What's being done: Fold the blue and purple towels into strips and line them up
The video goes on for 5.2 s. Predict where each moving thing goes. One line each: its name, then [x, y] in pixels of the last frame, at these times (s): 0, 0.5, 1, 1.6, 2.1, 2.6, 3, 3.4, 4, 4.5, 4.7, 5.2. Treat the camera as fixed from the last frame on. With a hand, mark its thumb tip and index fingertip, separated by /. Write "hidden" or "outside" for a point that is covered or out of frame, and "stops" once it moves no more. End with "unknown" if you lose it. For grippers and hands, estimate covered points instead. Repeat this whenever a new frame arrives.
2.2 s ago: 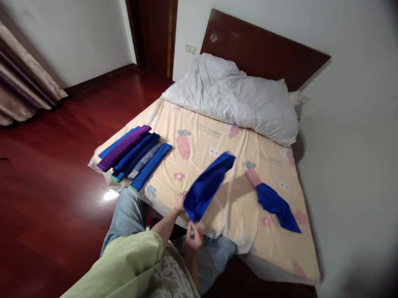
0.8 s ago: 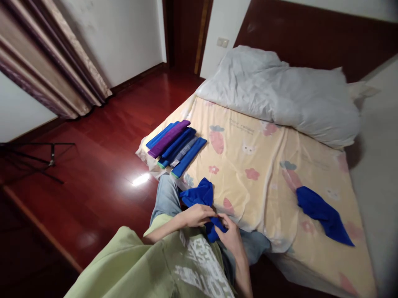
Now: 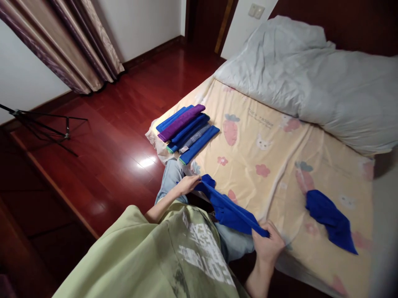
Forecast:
blue towel with white tag: [231, 212] [225, 216] [209, 221] [207, 218] [237, 201] [280, 186] [288, 176] [311, 165] [242, 182] [240, 180] stops
left hand: [200, 181]/[202, 182] [198, 175]/[200, 175] [177, 187]/[173, 188] [162, 168]/[160, 171] [184, 141]/[180, 142] [223, 115]/[215, 115] [240, 102]/[239, 105] [234, 101]/[239, 103] [190, 162]/[194, 165] [218, 139]/[219, 140] [217, 137]/[219, 137] [218, 136]/[219, 137]
right hand: [257, 223]/[259, 236] [251, 251]/[251, 254] unknown

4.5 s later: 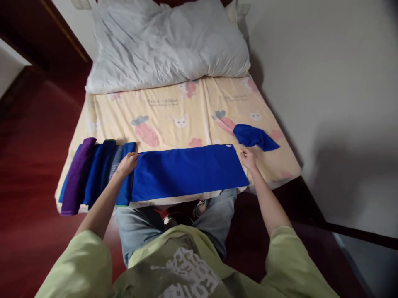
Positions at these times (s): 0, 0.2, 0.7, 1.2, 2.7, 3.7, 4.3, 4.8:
left hand: [138, 159]/[142, 157] [138, 155]/[142, 153] [140, 153]/[143, 152] [140, 145]/[142, 146] [157, 170]/[152, 160] [151, 182]/[145, 172] [156, 226]/[160, 224] [156, 225]/[160, 223]
right hand: [241, 152]/[238, 149] [232, 147]/[231, 143] [229, 147]/[229, 147] [237, 139]/[235, 138] [226, 159]/[226, 152] [237, 167]/[242, 160] [194, 205]/[193, 204] [199, 188]/[197, 188]

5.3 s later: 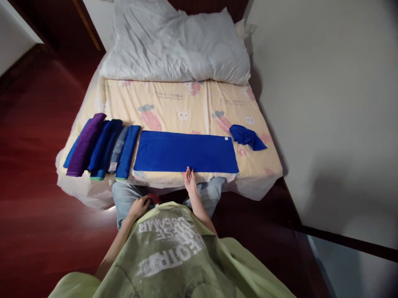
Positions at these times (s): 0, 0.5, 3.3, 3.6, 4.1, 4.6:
blue towel with white tag: [185, 152] [186, 153] [190, 153] [187, 146] [191, 110] [183, 99]
left hand: [150, 200]/[153, 199] [164, 180]/[167, 182] [194, 127]/[192, 130] [193, 110]/[188, 115] [160, 65]/[154, 75] [126, 38]/[127, 53]

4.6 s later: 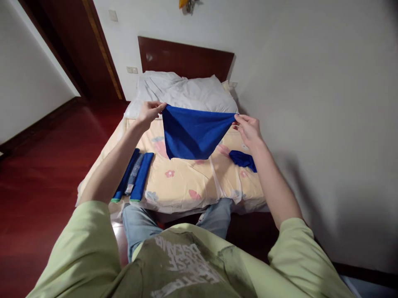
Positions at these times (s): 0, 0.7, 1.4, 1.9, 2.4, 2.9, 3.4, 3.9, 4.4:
blue towel with white tag: [195, 132] [191, 163] [183, 159] [181, 175] [180, 181] stops
left hand: [168, 103]/[166, 109] [167, 135]/[163, 139] [161, 176]/[161, 177] [161, 191]/[161, 194] [157, 186]/[158, 188] [166, 163]/[169, 162] stops
right hand: [232, 112]/[235, 119] [220, 136]/[225, 139] [204, 174]/[207, 176] [201, 190]/[203, 195] [207, 185]/[206, 187] [193, 163]/[191, 162] [194, 165]/[192, 164] [196, 160]/[194, 161] [194, 161]/[193, 160]

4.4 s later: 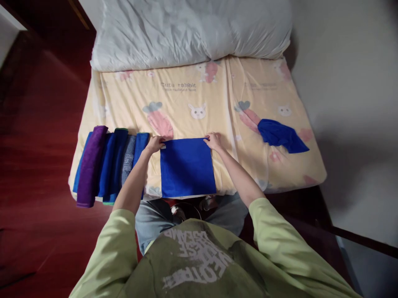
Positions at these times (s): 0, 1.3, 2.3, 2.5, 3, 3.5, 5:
blue towel with white tag: [187, 167] [188, 155] [188, 155] [188, 155] [188, 155] [188, 155] [187, 160]
left hand: [164, 145]/[166, 142] [182, 141]/[179, 131] [184, 160]/[183, 150] [185, 164]/[184, 154] [185, 177]/[184, 165] [177, 185]/[178, 174] [161, 188]/[163, 185]
right hand: [204, 140]/[203, 138] [188, 141]/[187, 131] [192, 155]/[193, 144] [193, 159]/[194, 149] [196, 174]/[196, 162] [199, 181]/[196, 170] [216, 187]/[214, 184]

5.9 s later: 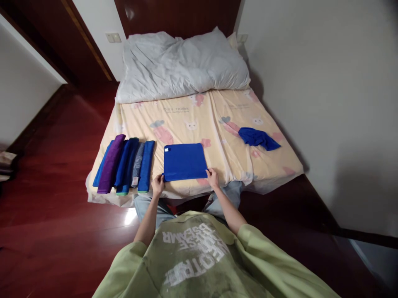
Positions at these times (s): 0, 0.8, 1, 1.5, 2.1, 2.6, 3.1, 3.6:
left hand: [163, 175]/[164, 176] [163, 175]/[164, 175] [163, 175]/[164, 175] [164, 176]/[164, 175] [168, 182]/[171, 176] [166, 180]/[171, 173] [163, 183]/[170, 175] [163, 190]/[171, 182]
right hand: [207, 169]/[206, 170] [207, 169]/[206, 171] [207, 169]/[206, 171] [207, 170]/[206, 169] [205, 179]/[200, 173] [207, 175]/[200, 169] [209, 177]/[201, 172] [210, 184]/[202, 179]

